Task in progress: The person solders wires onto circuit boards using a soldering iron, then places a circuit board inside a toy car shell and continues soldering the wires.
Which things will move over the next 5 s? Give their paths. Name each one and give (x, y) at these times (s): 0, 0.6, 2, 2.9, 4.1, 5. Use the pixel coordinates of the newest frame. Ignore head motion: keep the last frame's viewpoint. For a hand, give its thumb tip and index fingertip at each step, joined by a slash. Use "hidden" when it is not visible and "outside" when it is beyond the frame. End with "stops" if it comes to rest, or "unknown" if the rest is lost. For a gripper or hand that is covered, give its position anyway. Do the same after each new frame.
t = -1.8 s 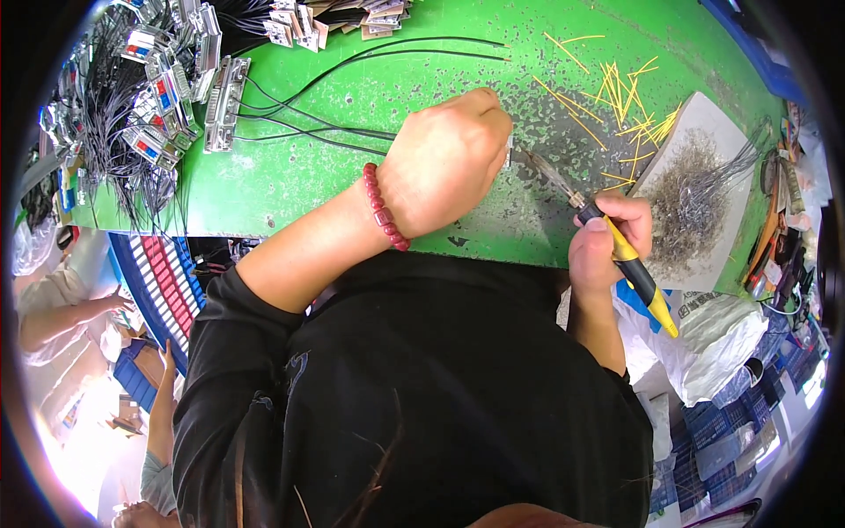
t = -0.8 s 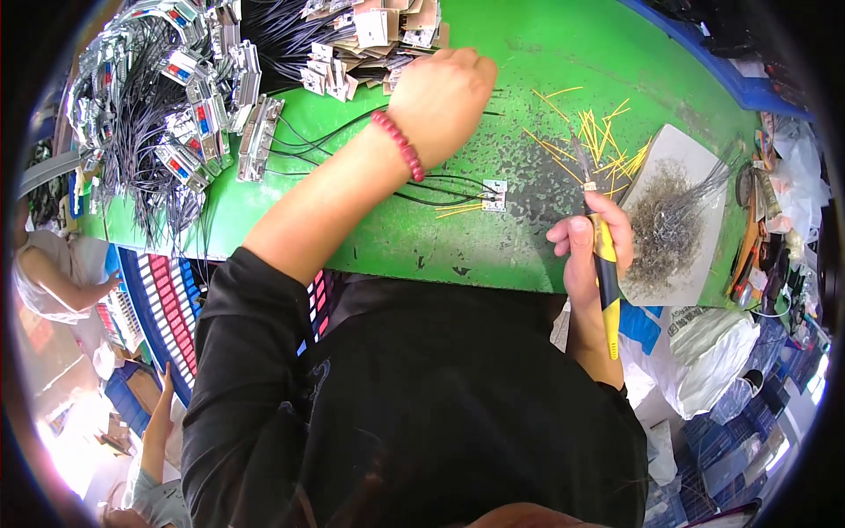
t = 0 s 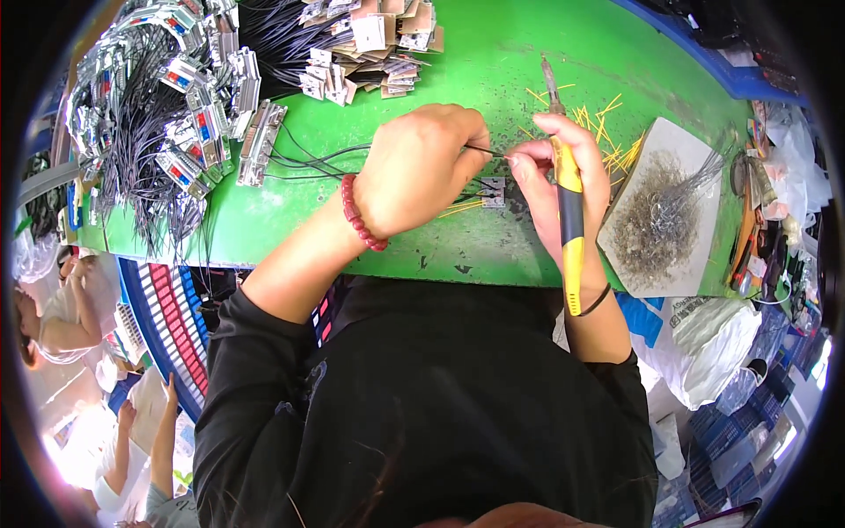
yellow and black soldering iron: (568, 182) (574, 201) (518, 205) (684, 337) (678, 315) (581, 262)
pair of black wires: (357, 150) (353, 166) (370, 159) (366, 158) (392, 156) (380, 158)
left hand: (477, 155)/(473, 144) (484, 173)/(480, 167) (475, 195)/(474, 193) (452, 195)/(454, 193) (467, 199)/(466, 196) (469, 202)/(469, 199)
right hand: (513, 158)/(536, 119) (522, 176)/(547, 143) (487, 208)/(489, 165) (681, 314)/(683, 309) (677, 299)/(678, 293) (547, 249)/(560, 234)

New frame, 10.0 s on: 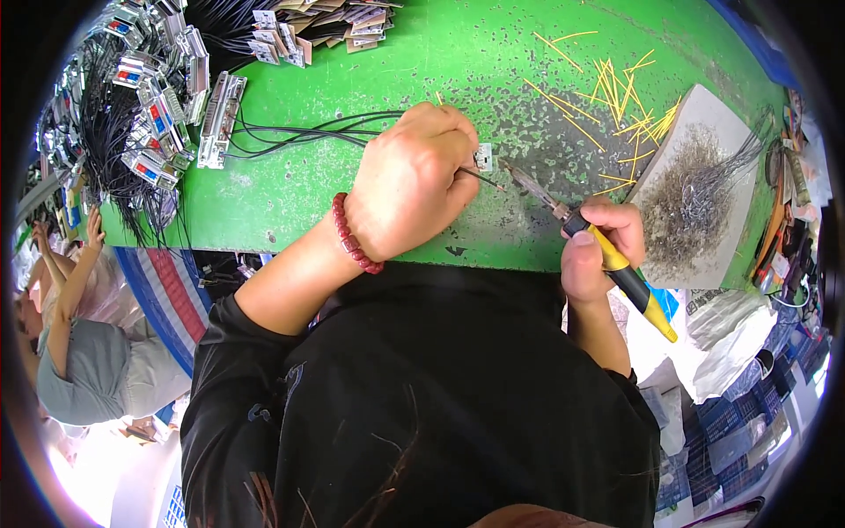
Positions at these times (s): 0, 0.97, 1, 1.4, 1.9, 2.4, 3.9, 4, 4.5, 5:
yellow and black soldering iron: (606, 252) (602, 246) (604, 247) (600, 242) (611, 248) (563, 198) (549, 182) (559, 180) (558, 185) (613, 241)
left hand: (459, 169)/(459, 165) (463, 158)/(454, 152) (463, 158)/(454, 152) (465, 158)/(455, 150) (466, 155)/(456, 150) (466, 155)/(458, 148) (471, 154)/(462, 148) (470, 152)/(461, 146) (468, 152)/(458, 149) (467, 152)/(456, 152)
right hand: (575, 233)/(588, 214) (572, 222)/(584, 206) (571, 222)/(583, 205) (565, 220)/(577, 203) (586, 225)/(596, 204) (516, 168)/(527, 133) (504, 156)/(517, 116) (504, 156)/(521, 115) (511, 151)/(518, 115) (602, 224)/(593, 164)

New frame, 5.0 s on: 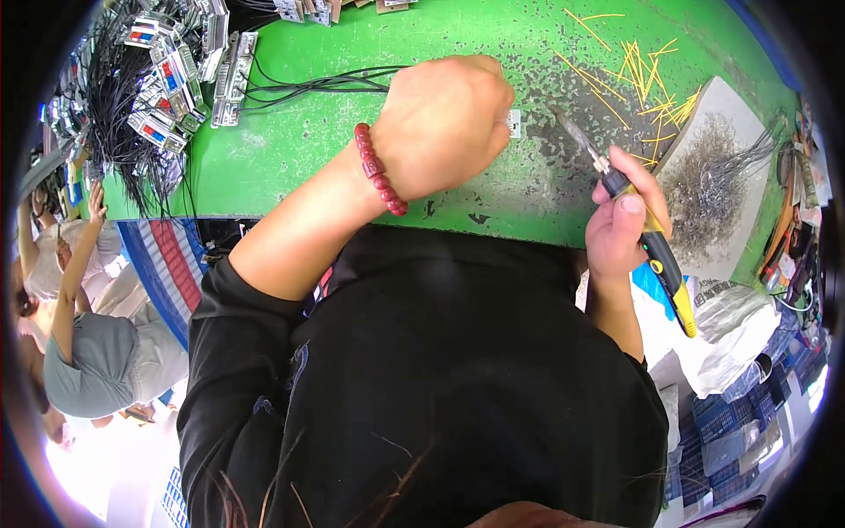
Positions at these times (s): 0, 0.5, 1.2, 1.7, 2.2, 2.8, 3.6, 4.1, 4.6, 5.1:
yellow and black soldering iron: (639, 216) (620, 224) (626, 224) (627, 221) (623, 221) (618, 218) (640, 255) (787, 100) hidden hidden
pair of black wires: (364, 74) (364, 73) (366, 75) (364, 72) (366, 74) (364, 75) (355, 74) (320, 90) stops
left hand: (493, 119)/(483, 118) (494, 119)/(479, 117) (493, 118)/(480, 118) (489, 116)/(478, 115) (494, 117)/(476, 111) (493, 114)/(473, 111) (492, 120)/(481, 117) (593, 87)/(581, 63) (531, 37)/(519, 30) unknown
right hand: (630, 197)/(619, 139) (582, 196)/(597, 181) (595, 201)/(610, 183) (596, 196)/(610, 179) (592, 197)/(605, 180) (580, 193)/(596, 176) (612, 199)/(614, 169) unknown

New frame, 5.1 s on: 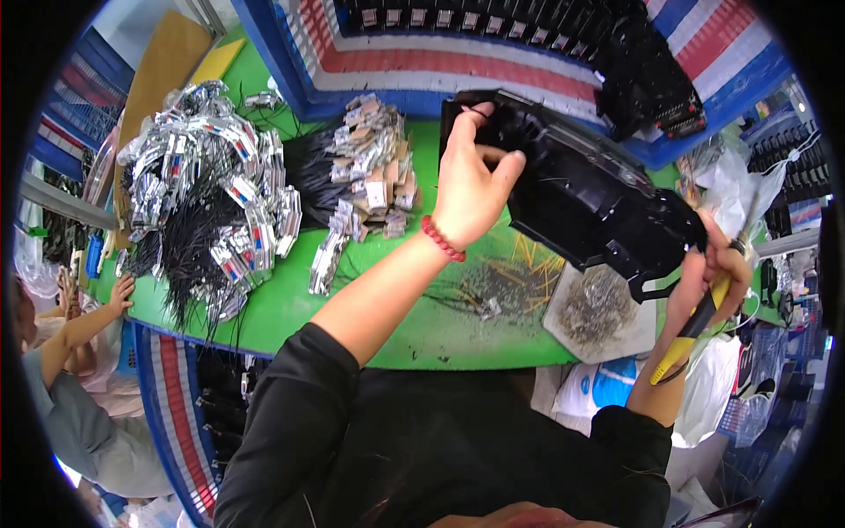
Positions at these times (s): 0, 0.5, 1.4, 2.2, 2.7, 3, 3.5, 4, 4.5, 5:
yellow and black soldering iron: (714, 293) (572, 205) (527, 323) (538, 311) (533, 315) (538, 311) (535, 317) (530, 320) (538, 311) (532, 300)
black toy car shell: (581, 195) (446, 235) (457, 232) stops
left hand: (518, 157)/(486, 113) (429, 289)/(436, 279) (476, 301)/(481, 292) (482, 296)/(478, 295) (476, 293)/(475, 294) (477, 294)/(475, 297) stops
right hand: (697, 248)/(721, 256) (549, 193)/(549, 181) (496, 316)/(509, 298) (504, 299)/(521, 281) (500, 298)/(507, 292) (504, 300)/(514, 287) (505, 302)/(516, 290) (504, 301)/(510, 295) (500, 304)/(519, 282) (494, 301)/(509, 274)

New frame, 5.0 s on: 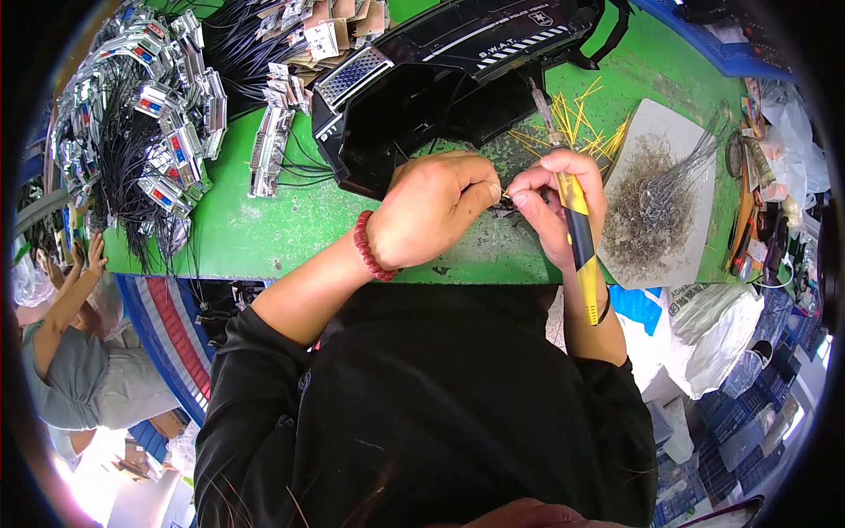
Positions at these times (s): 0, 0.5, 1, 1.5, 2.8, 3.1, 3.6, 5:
yellow and black soldering iron: (573, 205) (569, 213) (576, 218) (566, 214) (533, 217) (547, 222) (553, 221) (691, 312)
left hand: (494, 190)/(486, 193) (494, 192)/(487, 192) (496, 199)/(491, 194) (496, 198)/(488, 193) (489, 183)/(486, 185) (489, 182)/(484, 183) (491, 184)/(486, 181) (477, 181)/(477, 183)
right hand: (516, 197)/(541, 159) (516, 192)/(546, 167) (524, 198)/(551, 175) (512, 195)/(537, 167) (501, 203)/(517, 171) (524, 197)/(528, 175) (529, 195)/(533, 172) (687, 282)/(689, 279)

